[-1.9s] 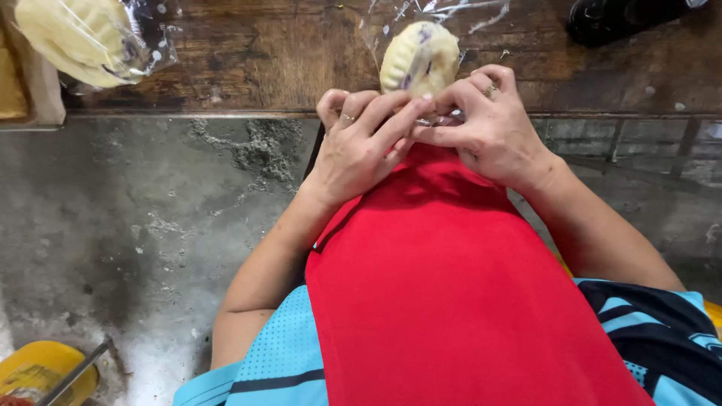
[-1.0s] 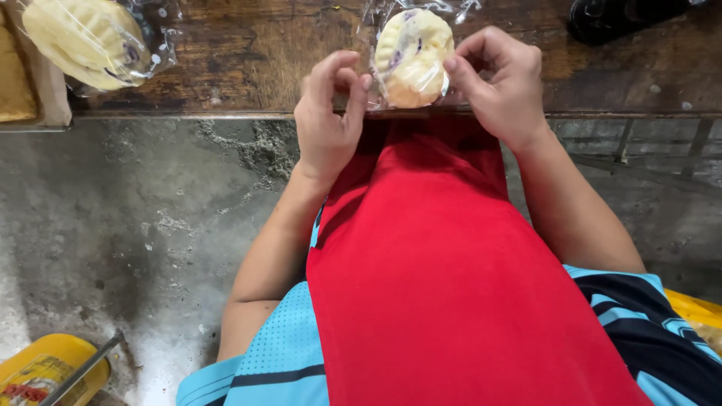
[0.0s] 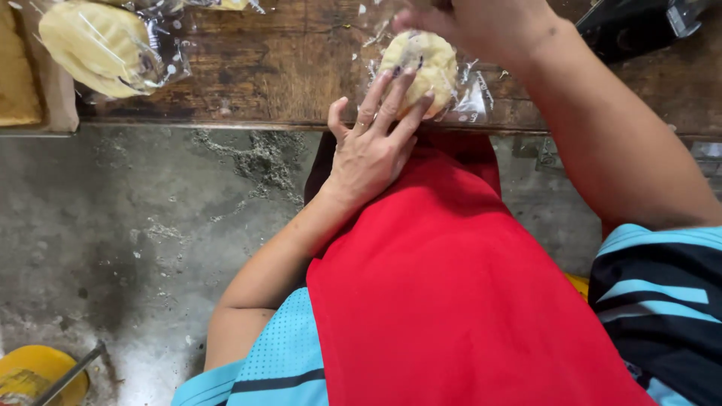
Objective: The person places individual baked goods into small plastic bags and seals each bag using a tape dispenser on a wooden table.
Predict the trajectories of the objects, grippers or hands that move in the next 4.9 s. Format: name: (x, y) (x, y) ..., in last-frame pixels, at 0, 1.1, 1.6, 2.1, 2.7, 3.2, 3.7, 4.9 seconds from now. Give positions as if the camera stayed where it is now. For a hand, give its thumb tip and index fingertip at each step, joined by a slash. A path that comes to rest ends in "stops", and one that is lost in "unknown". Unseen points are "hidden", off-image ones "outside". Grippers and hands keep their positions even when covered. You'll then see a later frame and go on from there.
round pastry in clear plastic wrapper: (419, 70) (424, 82) (426, 85) (426, 84) (426, 78) (419, 79) (423, 70) (410, 87)
left hand: (411, 131)/(426, 96) (404, 124)/(396, 108) (412, 120)/(405, 108) (409, 123)/(401, 105) (408, 117)/(406, 101) (428, 117)/(400, 80) (412, 113)/(343, 14) (386, 97)/(367, 92)
right hand: (407, 25)/(421, 19) (695, 30)/(684, 36) (626, 73)/(626, 74) (455, 117)/(454, 125) (424, 119)/(462, 92) (412, 59)/(425, 44) (418, 101)/(437, 51) (439, 92)/(451, 83)

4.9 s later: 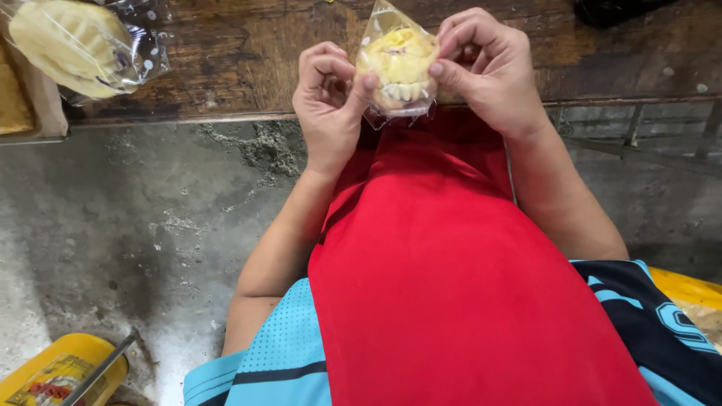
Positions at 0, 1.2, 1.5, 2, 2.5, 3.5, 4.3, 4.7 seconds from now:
round pastry in clear plastic wrapper: (398, 65) (400, 67) (401, 72) (405, 77) (405, 77) (413, 67) (412, 60) (409, 59)
left hand: (372, 79)/(352, 74) (398, 88)/(389, 72) (392, 88)/(388, 35) (394, 81)/(401, 60) (401, 77)/(402, 59) (412, 101)/(394, 61) (418, 106)/(377, 50) (412, 82)/(408, 63)
right hand: (431, 68)/(443, 57) (412, 87)/(429, 35) (413, 75)/(413, 46) (435, 67)/(437, 53) (430, 69)/(436, 61) (456, 57)/(464, 43) (419, 84)/(435, 69) (422, 77)/(434, 66)

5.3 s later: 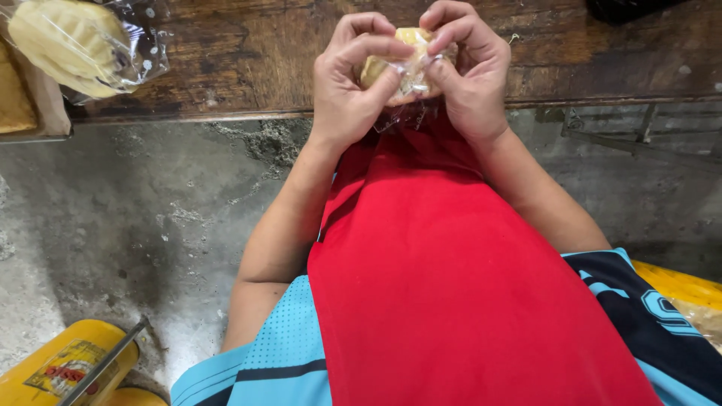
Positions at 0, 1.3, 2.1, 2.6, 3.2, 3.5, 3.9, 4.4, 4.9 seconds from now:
round pastry in clear plastic wrapper: (407, 65) (391, 63) (393, 68) (395, 64) (395, 68) (394, 66) (398, 61) (401, 58) (416, 31)
left hand: (400, 69)/(404, 45) (384, 104)/(372, 87) (383, 102)/(374, 87) (383, 103)/(374, 87) (394, 103)/(385, 85) (396, 100)/(385, 81) (399, 96)/(381, 72) (389, 95)/(373, 80) (391, 89)/(338, 4)
right hand: (419, 62)/(430, 53) outside (663, 5)/(663, 8) outside (416, 77)/(421, 70) (419, 83)/(429, 67) (404, 77)/(429, 38) (432, 66)/(422, 13) (413, 49)/outside

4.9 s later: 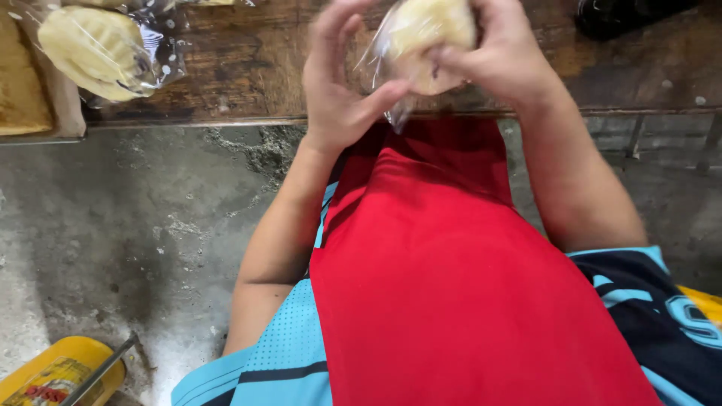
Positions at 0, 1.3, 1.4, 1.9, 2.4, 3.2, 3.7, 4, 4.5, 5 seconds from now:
round pastry in clear plastic wrapper: (429, 41) (417, 93) (414, 83) (411, 72) (408, 75) (411, 73) (409, 71) (409, 65) (408, 60) (411, 58)
left hand: (406, 93)/(362, 13) (443, 119)/(403, 16) (442, 106)/(400, 10) (423, 109)/(384, 14) (380, 112)/(354, 54) (391, 118)/(375, 45) (377, 84)/(368, 77) (383, 107)/(363, 69) (361, 56)/(359, 48) (382, 73)/(377, 61)
right hand: (426, 57)/(422, 3) (407, 81)/(409, 67) (402, 64)/(405, 49) (424, 134)/(427, 112) (455, 74)/(467, 55) (453, 89)/(455, 55) (446, 69)/(455, 61) (446, 65)/(454, 61) (446, 62)/(455, 59) (441, 59)/(448, 52)

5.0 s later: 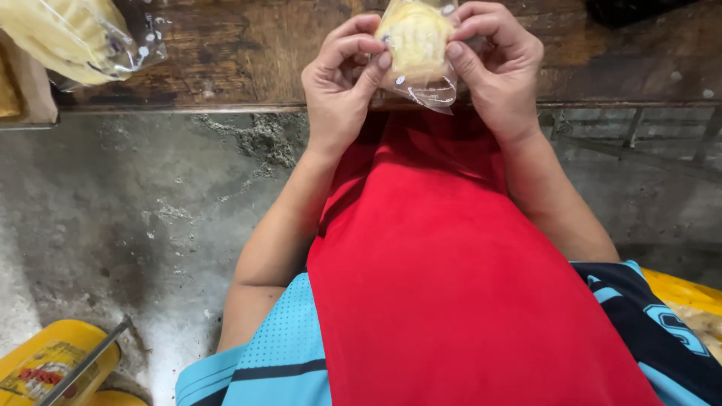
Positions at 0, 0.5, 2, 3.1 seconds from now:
round pastry in clear plastic wrapper: (416, 43) (417, 42) (434, 51) (433, 54)
left hand: (385, 59)/(380, 45) (409, 95)/(411, 37) (422, 92)/(421, 60) (425, 87)/(419, 73)
right hand: (449, 45)/(457, 38) (456, 69)/(437, 39) outside (605, 20)/(594, 22)

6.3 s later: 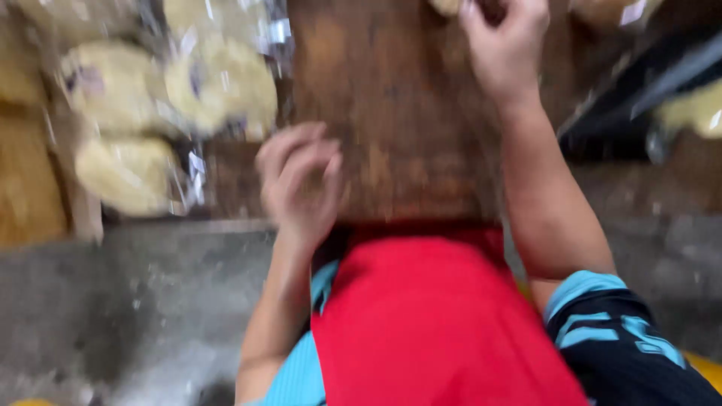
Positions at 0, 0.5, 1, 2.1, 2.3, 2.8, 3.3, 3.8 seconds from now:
round purple-filled pastry in clear plastic wrapper: (447, 5) (430, 162) (435, 165) (432, 146) (434, 150) (439, 166) (450, 197) (447, 196)
left hand: (336, 160)/(326, 149) (393, 197)/(354, 157) (422, 166)/(422, 138) (447, 217)/(462, 177) (446, 217)/(440, 175) (415, 184)/(407, 183) (428, 201)/(413, 204) (417, 203)/(404, 193)
right hand: (460, 39)/(463, 40) (472, 190)/(492, 159) (481, 167)/(495, 151) unknown

